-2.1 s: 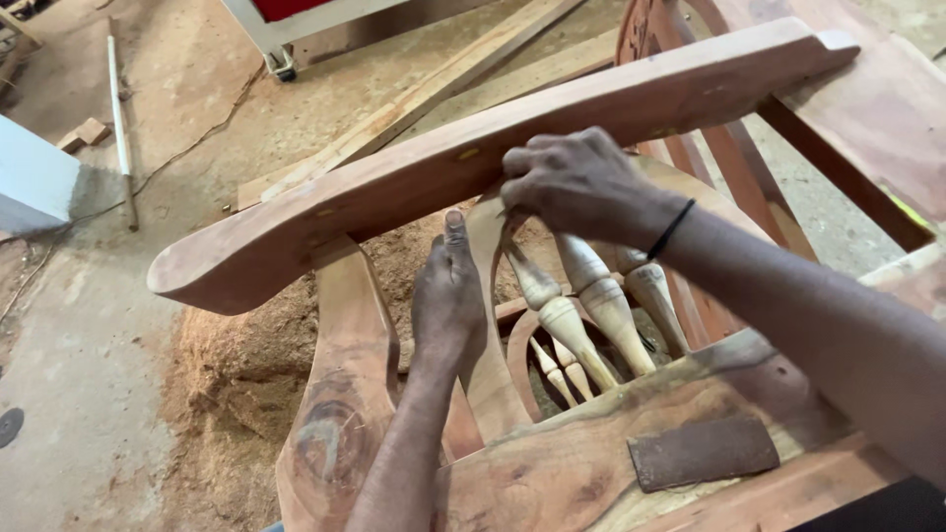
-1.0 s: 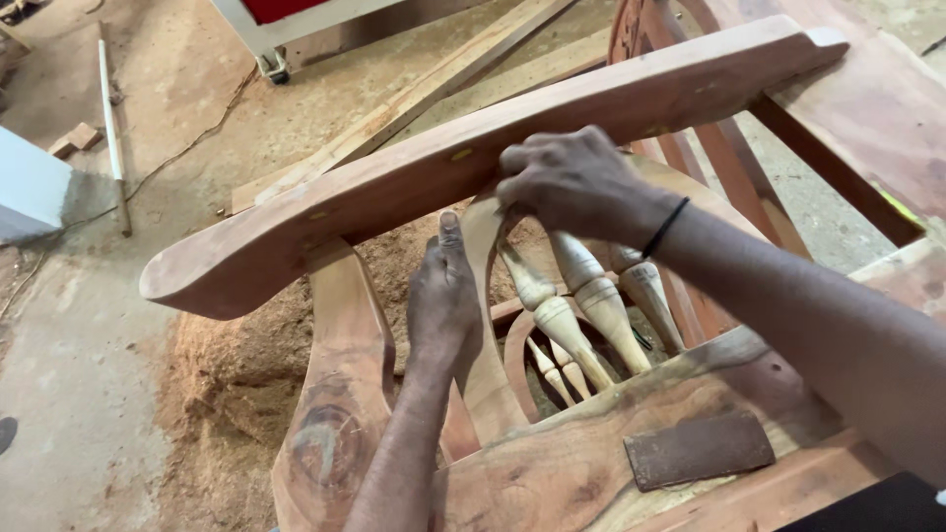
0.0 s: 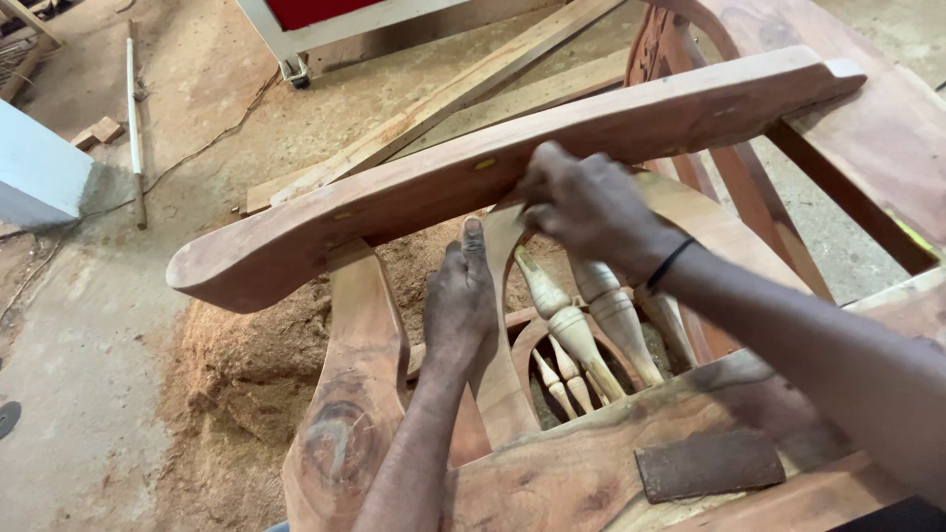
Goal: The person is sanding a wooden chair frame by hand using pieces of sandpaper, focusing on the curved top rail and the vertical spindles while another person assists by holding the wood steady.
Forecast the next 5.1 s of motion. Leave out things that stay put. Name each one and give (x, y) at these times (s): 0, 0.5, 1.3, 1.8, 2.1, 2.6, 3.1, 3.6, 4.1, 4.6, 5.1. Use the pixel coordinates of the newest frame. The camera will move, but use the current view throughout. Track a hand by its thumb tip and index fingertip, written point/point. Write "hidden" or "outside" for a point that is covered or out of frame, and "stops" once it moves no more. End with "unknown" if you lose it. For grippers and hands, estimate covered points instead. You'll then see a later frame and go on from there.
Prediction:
flat rectangular sandpaper piece: (514, 195) (513, 191) (644, 159) (700, 168) (727, 193) (665, 221) (702, 254) (762, 274) (735, 257) (724, 219) (707, 212)
left hand: (474, 222)/(478, 250) (466, 221)/(487, 256) (467, 217)/(468, 245) (481, 208)/(471, 232) (476, 214)/(466, 239) (469, 218)/(456, 232) (488, 226)/(486, 257) (504, 226)/(484, 249) (480, 233)/(469, 257) (487, 230)/(475, 257) (484, 236)/(477, 268)
right hand: (533, 209)/(544, 179) (534, 204)/(552, 174) (665, 163)/(660, 165) (721, 181)/(728, 194) (752, 217)/(762, 234) (726, 251)/(690, 217) (762, 293)/(712, 245) (817, 315)/(756, 256) (776, 297)/(728, 239) (755, 268)/(729, 225) (730, 233)/(711, 210)

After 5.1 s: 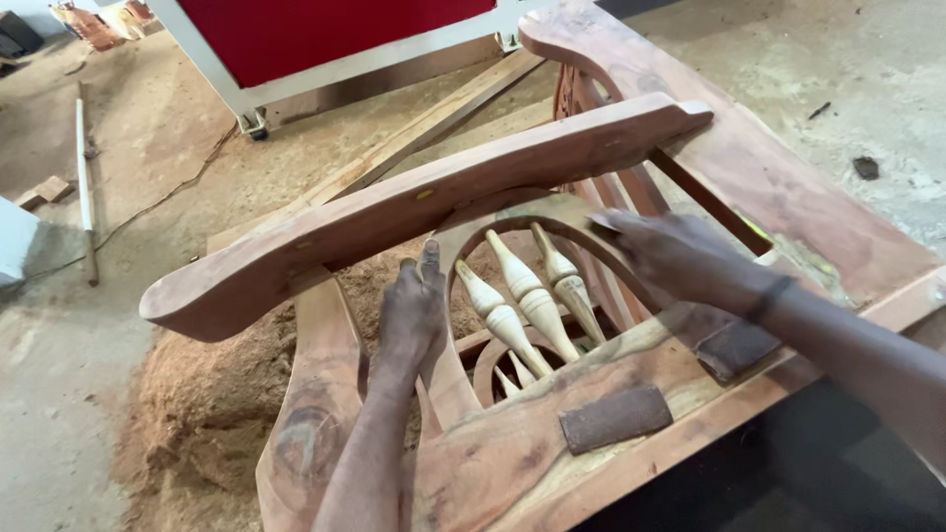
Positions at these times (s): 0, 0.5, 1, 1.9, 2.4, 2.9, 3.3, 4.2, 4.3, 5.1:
flat rectangular sandpaper piece: (603, 225) (814, 198) (841, 202) (865, 192) (801, 250) (719, 282) (716, 274) (716, 274) (731, 268) (743, 273)
left hand: (429, 248)/(429, 279) (477, 270)/(425, 245) (725, 301)/(680, 297) (771, 278)/(735, 286) (614, 284)/(594, 257) (605, 288)/(585, 259) (607, 286)/(582, 254) (604, 291)/(587, 262) stops
right hand: (618, 240)/(607, 224) (841, 204)/(839, 161) (875, 208)/(875, 165) (855, 201)/(861, 195) (781, 251)/(755, 238) (745, 288)/(714, 299) (737, 276)/(708, 301) (769, 267)/(709, 277) (777, 265)/(706, 270) (775, 261)/(722, 269)

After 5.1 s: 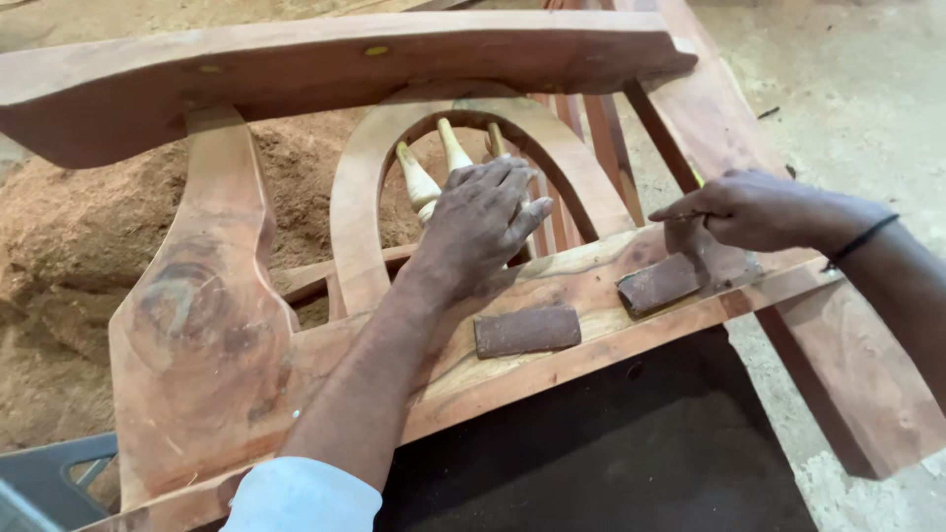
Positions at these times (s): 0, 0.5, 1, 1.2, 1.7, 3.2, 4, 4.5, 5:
flat rectangular sandpaper piece: (680, 225) (658, 232) (667, 240) (662, 255) (670, 246) (569, 253) (578, 251) (576, 246) (581, 242)
left hand: (541, 208)/(529, 178) (550, 205)/(530, 175) (551, 206)/(532, 180) (553, 208)/(536, 185) (554, 206)/(533, 185) (540, 185)/(563, 164) (553, 199)/(538, 199) (530, 187)/(561, 167) (553, 185)/(542, 182)
right hand: (714, 216)/(661, 218) (687, 236)/(630, 222) (696, 250)/(651, 225) (685, 279)/(650, 231) (708, 255)/(651, 218) (592, 253)/(574, 249) (605, 239)/(604, 255) (604, 233)/(581, 244) (601, 236)/(612, 245)

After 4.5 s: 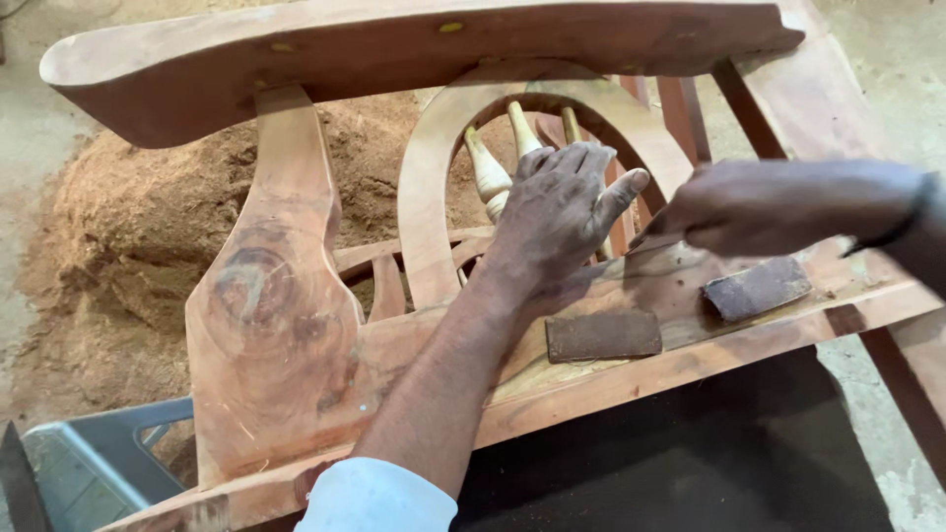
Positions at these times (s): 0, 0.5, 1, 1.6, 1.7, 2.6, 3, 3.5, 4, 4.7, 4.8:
flat rectangular sandpaper piece: (650, 244) (656, 240) (651, 240) (639, 259) (651, 249) (650, 257) (639, 267) (641, 262) (663, 266) (702, 248) (702, 249)
left hand: (616, 181)/(645, 156) (639, 178)/(617, 171) (626, 186)/(653, 145) (640, 177)/(609, 147) (635, 183)/(607, 169) (642, 181)/(619, 154) (647, 171)/(617, 155) (642, 181)/(612, 163) (626, 176)/(602, 157) (543, 150)/(511, 125) (533, 162)/(508, 128)
right hand: (686, 231)/(655, 242) (681, 234)/(691, 244) (682, 232)/(652, 241) (670, 260)/(625, 252) (699, 248)/(642, 245) (707, 258)/(629, 236) (668, 258)/(631, 261) (676, 282)/(637, 242) (690, 283)/(669, 242) (747, 294)/(717, 227) (730, 284)/(703, 217)

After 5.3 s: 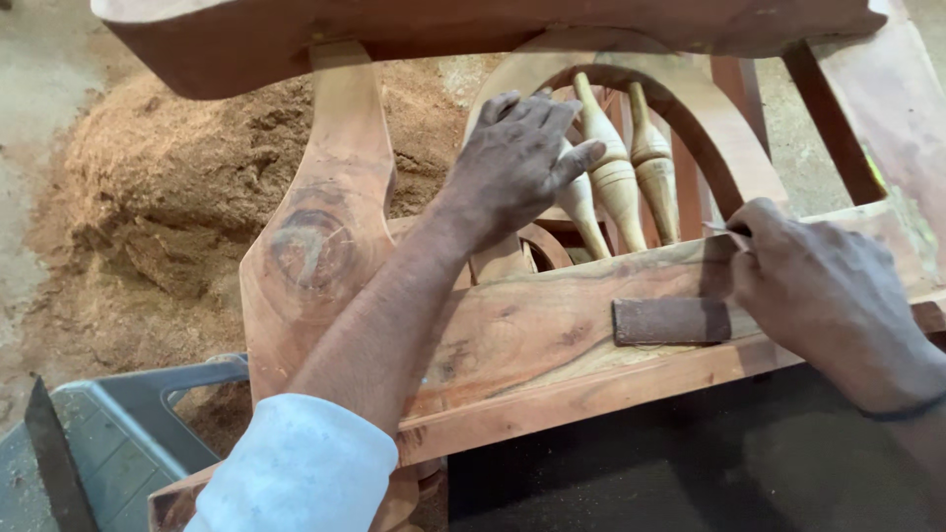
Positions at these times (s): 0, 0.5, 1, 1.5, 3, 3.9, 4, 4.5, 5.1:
flat rectangular sandpaper piece: (727, 233) (665, 255) (732, 245) (745, 219) (675, 248) (622, 272) (697, 255) (494, 351) (494, 351)
folded dark brown sandpaper: (671, 321) (671, 321) (671, 321) (671, 321) (671, 321) (671, 321) (671, 321) (685, 322) (742, 241)
left hand: (599, 149)/(572, 115) (589, 152)/(558, 105) (601, 154)/(570, 114) (621, 153)/(590, 118) (610, 155)/(577, 108) (622, 155)/(590, 111) (628, 150)/(595, 112) (599, 122)/(574, 139) (606, 139)/(578, 96)
right hand: (745, 251)/(754, 251) (694, 264)/(656, 234) (737, 271)/(717, 267) (758, 227)/(742, 205) (713, 252)/(684, 242) (646, 293)/(619, 255) (723, 261)/(696, 245) (677, 326)/(669, 279) (752, 225)/(767, 177)

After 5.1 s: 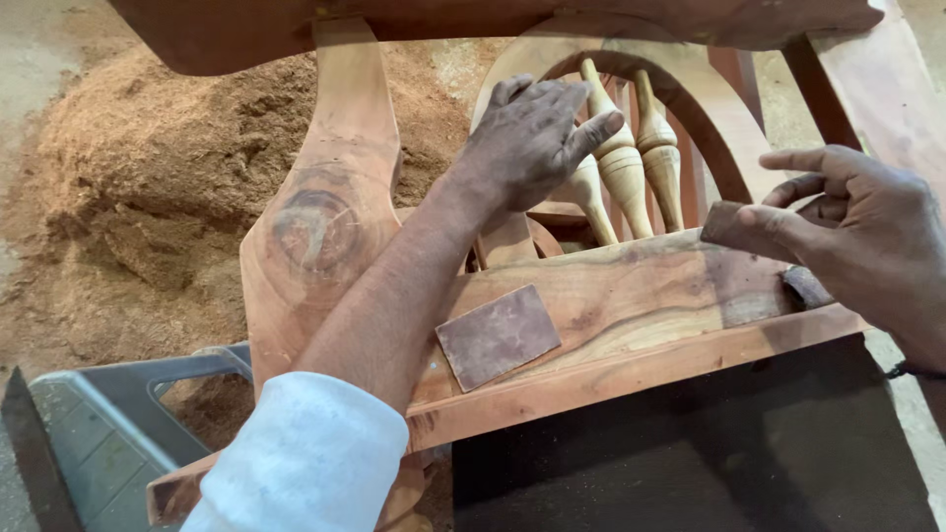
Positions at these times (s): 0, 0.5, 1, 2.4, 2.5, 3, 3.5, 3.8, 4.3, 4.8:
folded dark brown sandpaper: (743, 229) (728, 209) (740, 223) (675, 234) (735, 226) (710, 222) (742, 231) (697, 224) (713, 228) (638, 240)
left hand: (616, 126)/(586, 86) (613, 122)/(583, 100) (610, 128)/(579, 110) (623, 125)/(595, 84) (623, 128)/(590, 86) (613, 133)/(581, 121) (628, 130)/(592, 94) stops
right hand: (754, 214)/(768, 169) (751, 230)/(735, 209) (768, 239)/(738, 218) (743, 252)/(693, 245) (759, 242)/(724, 225) (733, 242)/(709, 219) (740, 249)/(717, 227) (731, 248)/(695, 226) (721, 256)/(689, 232) (684, 256)/(646, 245)

